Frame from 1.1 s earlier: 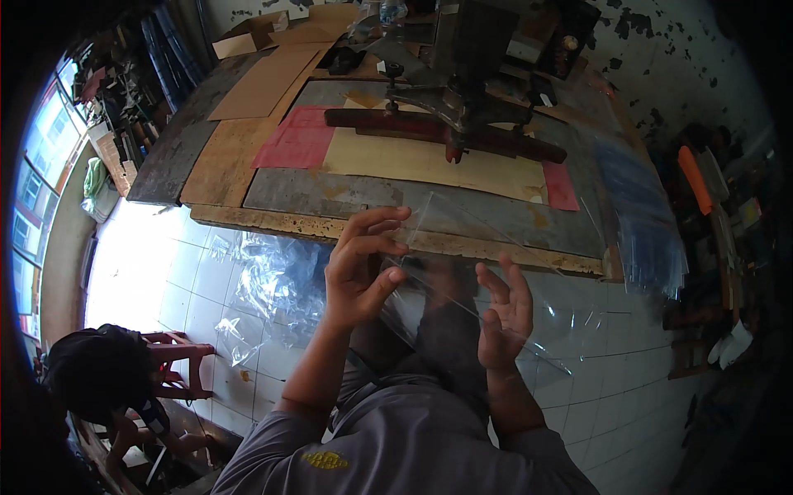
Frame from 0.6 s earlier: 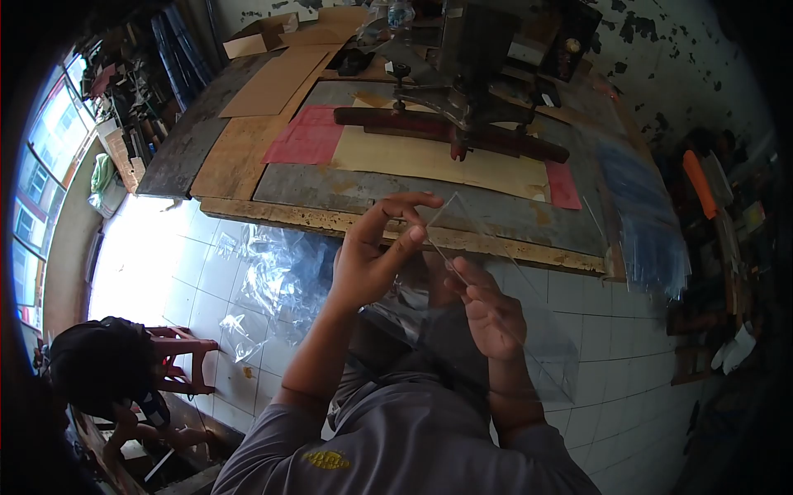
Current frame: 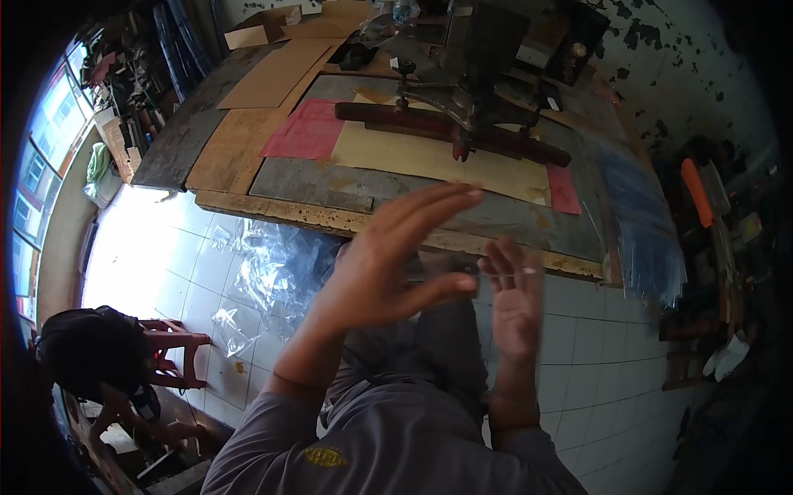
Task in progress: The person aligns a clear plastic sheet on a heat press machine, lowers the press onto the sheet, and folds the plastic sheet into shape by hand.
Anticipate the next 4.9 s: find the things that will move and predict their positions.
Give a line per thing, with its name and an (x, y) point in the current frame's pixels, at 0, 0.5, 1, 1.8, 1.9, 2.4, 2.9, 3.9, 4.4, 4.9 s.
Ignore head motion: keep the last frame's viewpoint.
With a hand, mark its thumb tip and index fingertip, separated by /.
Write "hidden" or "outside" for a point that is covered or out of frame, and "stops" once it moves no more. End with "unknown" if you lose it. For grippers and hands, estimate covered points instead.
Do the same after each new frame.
clear plastic sheet: (514, 285) (530, 290) (518, 293) (501, 297) (501, 297) (504, 299) (510, 306) (509, 300) (519, 292) (514, 282)
left hand: (477, 282)/(475, 200) (420, 293)/(421, 206) (444, 272)/(449, 197) (442, 240)/(454, 200) (443, 239)/(456, 201) (470, 288)/(460, 208) (469, 272)/(473, 214) (453, 277)/(462, 264) (459, 291)/(460, 282) (451, 268)/(455, 266)
right hand: (521, 321)/(526, 244) (645, 326)/(636, 244) (521, 286)/(478, 227) (515, 293)/(456, 263) (520, 291)/(471, 262) (516, 287)/(492, 245) (506, 290)/(472, 258) (568, 291)/(541, 225) (596, 274)/(573, 214) (567, 269)/(542, 218)

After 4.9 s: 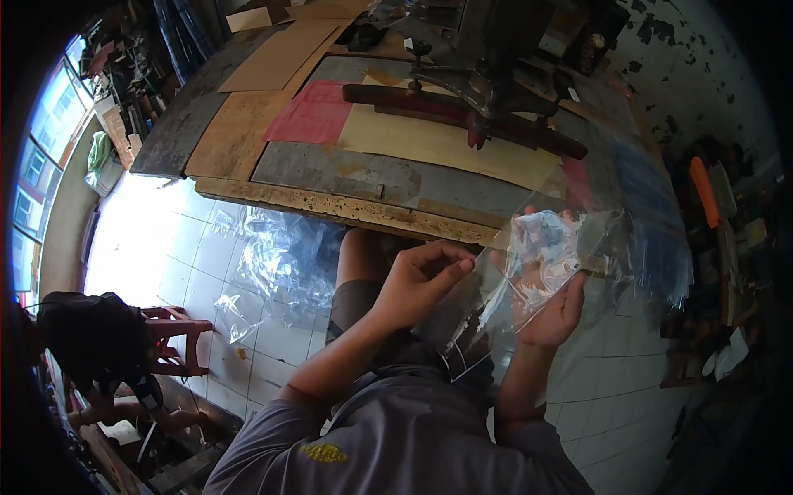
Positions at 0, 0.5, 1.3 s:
clear plastic sheet: (533, 282) (524, 267) (540, 265)
left hand: (467, 265)/(471, 262) (466, 238)/(477, 230) (439, 285)/(457, 250)
right hand: (588, 272)/(563, 215) (547, 299)/(508, 246) unknown

